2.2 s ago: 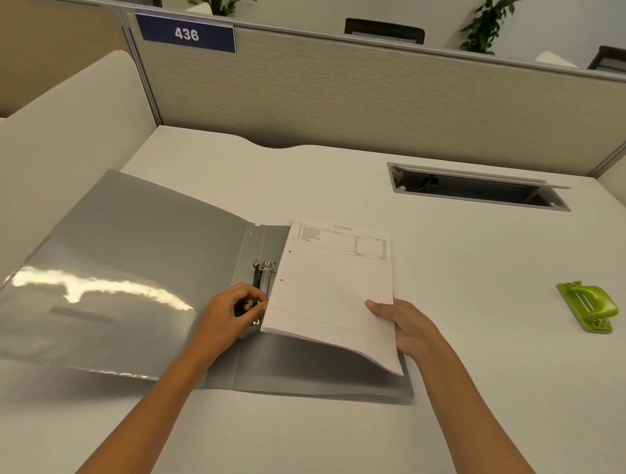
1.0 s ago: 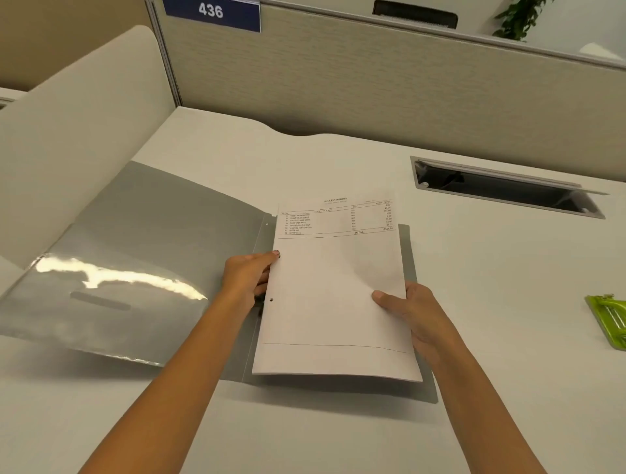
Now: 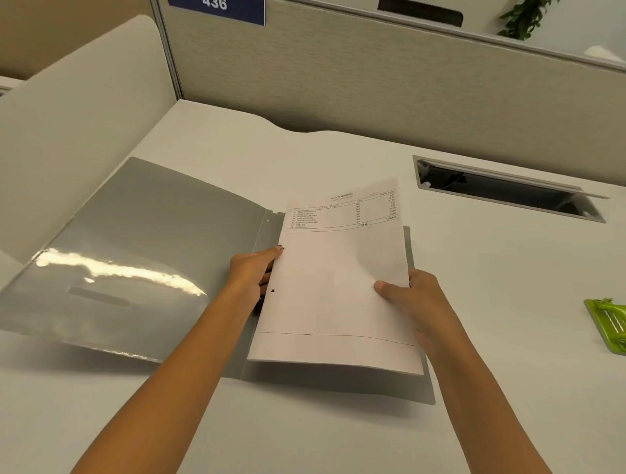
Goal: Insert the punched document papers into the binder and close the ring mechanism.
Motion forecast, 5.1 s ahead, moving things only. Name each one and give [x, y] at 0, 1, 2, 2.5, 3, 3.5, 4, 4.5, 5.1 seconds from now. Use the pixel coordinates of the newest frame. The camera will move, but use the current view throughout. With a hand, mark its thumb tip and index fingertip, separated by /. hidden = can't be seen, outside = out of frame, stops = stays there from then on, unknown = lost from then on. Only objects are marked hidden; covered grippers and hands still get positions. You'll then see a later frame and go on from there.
gray plastic ring binder: [220, 272] [221, 267] [212, 289] stops
stack of punched printed papers: [338, 276] [343, 279] [343, 282] [342, 281] [343, 279] [340, 277] [342, 277] [346, 281] [341, 295]
left hand: [284, 250]/[281, 257] [289, 255]/[285, 256] [268, 293]/[266, 306] [278, 294]/[275, 300] [279, 298]/[278, 299] [274, 298]/[276, 300] [278, 300]/[278, 301] [278, 297]/[276, 302] [271, 272]/[278, 268]
right hand: [374, 282]/[377, 273] [378, 286]/[383, 277] [378, 288]/[384, 280] [378, 287]/[382, 277] [376, 282]/[383, 273] [372, 280]/[377, 269] [375, 277]/[378, 268] [378, 279]/[383, 271] [376, 297]/[384, 292]

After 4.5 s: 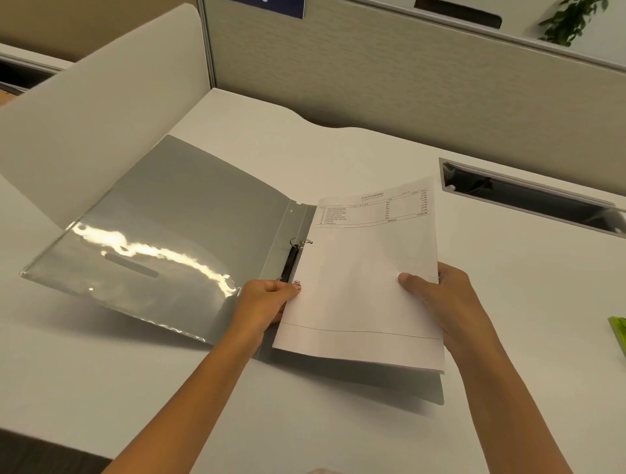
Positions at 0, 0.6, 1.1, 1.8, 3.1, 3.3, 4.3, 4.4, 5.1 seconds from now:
gray plastic ring binder: [248, 264] [248, 264] [248, 264] [248, 264] [255, 252] [257, 254] [253, 256] stops
stack of punched printed papers: [367, 274] [359, 287] stops
left hand: [298, 283]/[296, 287] [293, 259]/[301, 256] [300, 266]/[304, 259] [290, 267]/[297, 263] [272, 279]/[280, 278] [272, 281]/[280, 278] [273, 275]/[283, 278] stops
right hand: [399, 273]/[404, 266] [395, 292]/[403, 288] [406, 300]/[426, 289] [290, 304]/[310, 265] [305, 286]/[304, 283] [303, 288]/[303, 286] stops

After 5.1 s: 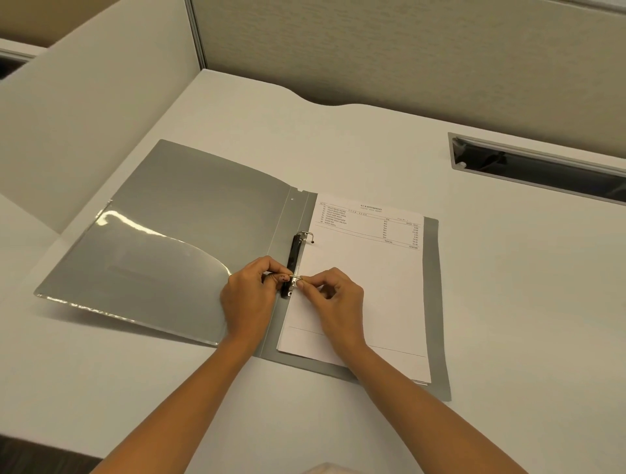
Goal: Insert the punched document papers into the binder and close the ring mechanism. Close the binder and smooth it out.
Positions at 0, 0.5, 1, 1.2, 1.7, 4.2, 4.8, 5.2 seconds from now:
gray plastic ring binder: [251, 251] [250, 255] [250, 255] [253, 266] [251, 263] [407, 277] [312, 280] [283, 273]
left hand: [276, 271]/[286, 273] [273, 284]/[279, 263] [219, 305]/[209, 270] [226, 307]/[109, 307] [84, 349]/[121, 306] [412, 358]/[423, 292] [263, 317]/[284, 316] [178, 308]/[214, 308]
right hand: [301, 282]/[303, 281] [311, 282]/[314, 276] [315, 309]/[326, 277] [315, 309]/[323, 279] [327, 304]/[324, 283] [379, 340]/[387, 315] [380, 333]/[385, 305] [386, 334]/[390, 303]

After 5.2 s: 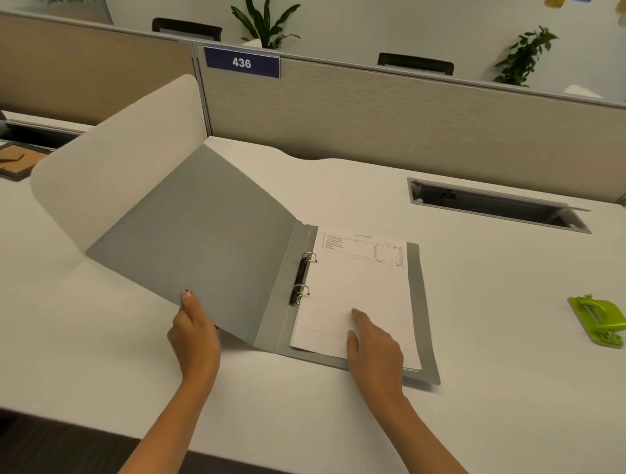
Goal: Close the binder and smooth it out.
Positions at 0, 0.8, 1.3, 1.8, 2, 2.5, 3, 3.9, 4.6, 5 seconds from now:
stack of punched printed papers: [359, 293] [359, 293] [356, 286] [354, 288] [353, 286] [317, 276] [322, 265] [313, 273] [306, 261] [269, 248]
left hand: [186, 293]/[213, 300] [348, 350]/[342, 300] [348, 331]/[346, 316] [327, 315]/[327, 310] [311, 302]/[308, 308] [275, 302]/[237, 281] [290, 303]/[277, 289] [284, 311]/[279, 299] [278, 305]/[272, 288] [272, 309]/[275, 296]
right hand: [355, 324]/[359, 301] [391, 339]/[410, 323] [409, 327]/[427, 322] [417, 316]/[407, 315] [423, 316]/[401, 312] [399, 313]/[406, 295] [312, 262]/[318, 235] [373, 336]/[411, 332] [334, 278]/[368, 262] [280, 256]/[279, 251]

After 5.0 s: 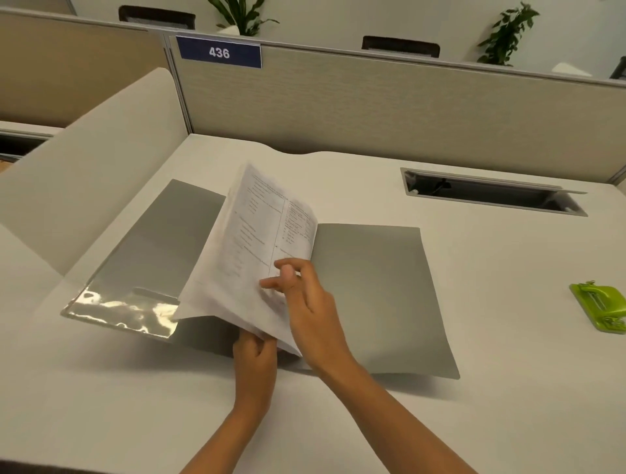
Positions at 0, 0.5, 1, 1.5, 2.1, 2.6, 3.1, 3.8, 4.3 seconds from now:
gray plastic ring binder: [323, 283] [323, 283] [323, 283] [241, 288] [283, 290] [354, 253] [385, 290] [370, 289] [378, 288]
stack of punched printed papers: [264, 259] [273, 268] [303, 271] [306, 278] [367, 288] [397, 317] [426, 366] hidden hidden
left hand: [272, 323]/[274, 309] [266, 310]/[268, 279] [263, 309]/[276, 289] [170, 298]/[98, 305] [232, 294]/[196, 272] [334, 310]/[345, 265] [400, 360]/[411, 316] [386, 350]/[397, 326] [393, 319]/[403, 301]
right hand: [278, 271]/[276, 264] [300, 300]/[309, 281] [326, 311]/[328, 295] [328, 306]/[329, 296] [379, 316]/[374, 317] [471, 322]/[439, 314] [488, 321]/[462, 311] [416, 335]/[434, 310] [425, 313]/[432, 302]

